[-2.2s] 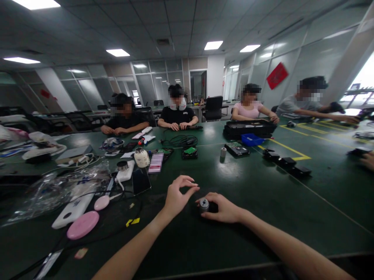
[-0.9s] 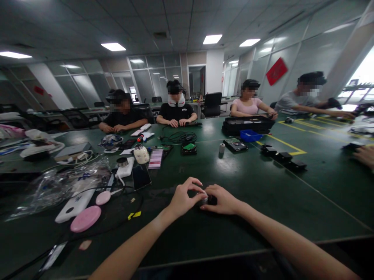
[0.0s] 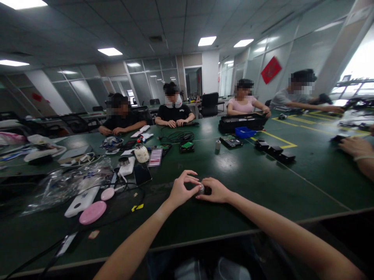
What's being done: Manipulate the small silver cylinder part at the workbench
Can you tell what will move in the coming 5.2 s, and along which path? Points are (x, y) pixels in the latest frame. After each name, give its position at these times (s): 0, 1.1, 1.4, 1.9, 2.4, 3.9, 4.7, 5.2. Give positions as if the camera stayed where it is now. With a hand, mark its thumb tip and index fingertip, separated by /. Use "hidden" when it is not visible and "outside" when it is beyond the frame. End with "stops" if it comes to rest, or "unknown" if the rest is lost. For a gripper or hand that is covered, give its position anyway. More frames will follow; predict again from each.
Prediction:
small silver cylinder: (201, 190) (202, 190) (201, 190) (201, 191) (200, 189) (197, 183) stops
left hand: (201, 187)/(199, 183) (203, 188)/(200, 179) (201, 185)/(202, 184) (201, 187)/(200, 179) (200, 186)/(200, 183) (196, 181)/(195, 176) stops
right hand: (197, 199)/(200, 192) (198, 199)/(200, 192) (197, 199)/(199, 191) (197, 198)/(200, 191) (196, 197)/(199, 192) (194, 191)/(195, 187) stops

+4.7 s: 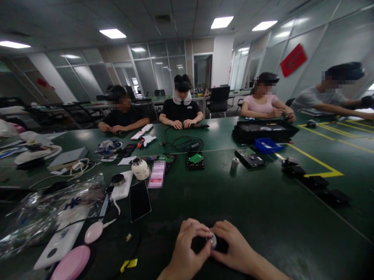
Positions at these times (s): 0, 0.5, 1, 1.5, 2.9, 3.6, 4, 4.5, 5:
small silver cylinder: (213, 242) (213, 241) (213, 243) (213, 241) (210, 251) (212, 257) (211, 256) (211, 257) (221, 252)
left hand: (207, 240)/(211, 238) (211, 240)/(210, 237) (213, 243)/(217, 238) (216, 245)/(213, 237) (193, 233)/(190, 227) (210, 257)/(211, 247) (211, 258)/(211, 248) (213, 271)/(209, 240) (216, 266)/(214, 248)
right hand: (211, 251)/(208, 242) (210, 251)/(208, 242) (212, 251)/(210, 244) (207, 253)/(208, 239) (207, 268)/(210, 252) (208, 265)/(208, 249) (209, 264)/(210, 251) (214, 259)/(207, 249) (225, 233)/(223, 231)

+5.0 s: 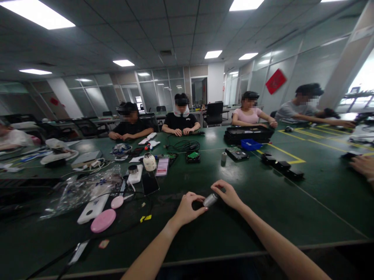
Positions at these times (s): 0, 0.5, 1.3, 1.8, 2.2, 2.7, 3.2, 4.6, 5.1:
left hand: (206, 209)/(206, 199) (223, 208)/(219, 200) (209, 207)/(208, 200) (211, 208)/(210, 198) (210, 207)/(208, 198) (209, 206)/(207, 199) (210, 206)/(207, 199) (211, 211)/(207, 196) (210, 212)/(206, 202)
right hand: (212, 187)/(211, 189) (224, 179)/(222, 180) (221, 187)/(220, 186) (206, 187)/(206, 188) (203, 198)/(202, 198) (202, 197)/(203, 197) (203, 198)/(200, 195) (217, 182)/(216, 182) (204, 198)/(202, 196)

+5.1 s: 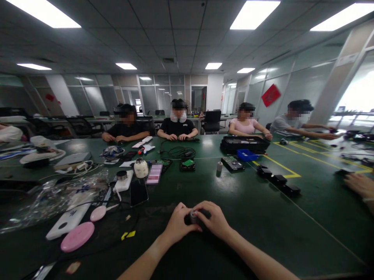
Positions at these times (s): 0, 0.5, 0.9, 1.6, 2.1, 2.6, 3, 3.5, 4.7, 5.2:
right hand: (196, 214)/(193, 212) (198, 212)/(199, 213) (195, 213)/(192, 212) (210, 199)/(209, 197) (197, 212)/(196, 213) (195, 212)/(194, 215) (195, 211)/(195, 213) (195, 213)/(193, 210) (203, 202)/(203, 203) (196, 211)/(194, 212)

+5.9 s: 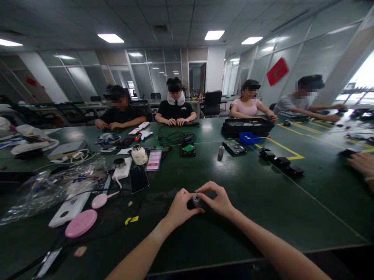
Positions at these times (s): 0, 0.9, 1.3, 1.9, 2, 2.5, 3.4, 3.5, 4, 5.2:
right hand: (200, 192)/(199, 190) (204, 188)/(205, 190) (198, 197)/(198, 198) (200, 193)/(198, 193) (205, 186)/(203, 185) (213, 182)/(210, 180) (201, 197)/(199, 202) (201, 197)/(199, 202) (199, 196)/(197, 191) (198, 193)/(197, 194)

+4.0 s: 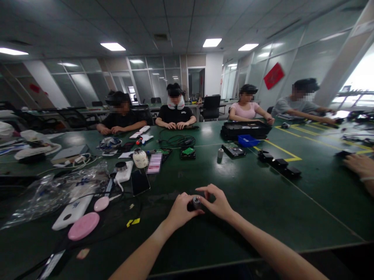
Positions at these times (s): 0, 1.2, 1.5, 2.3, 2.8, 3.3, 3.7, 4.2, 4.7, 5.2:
right hand: (199, 197)/(197, 192) (198, 194)/(197, 196) (212, 184)/(211, 185) (204, 190)/(202, 189) (199, 198)/(197, 199) (197, 199)/(196, 195) (197, 200)/(194, 196) (213, 184)/(210, 182) (205, 189)/(204, 191) (199, 199)/(198, 201)

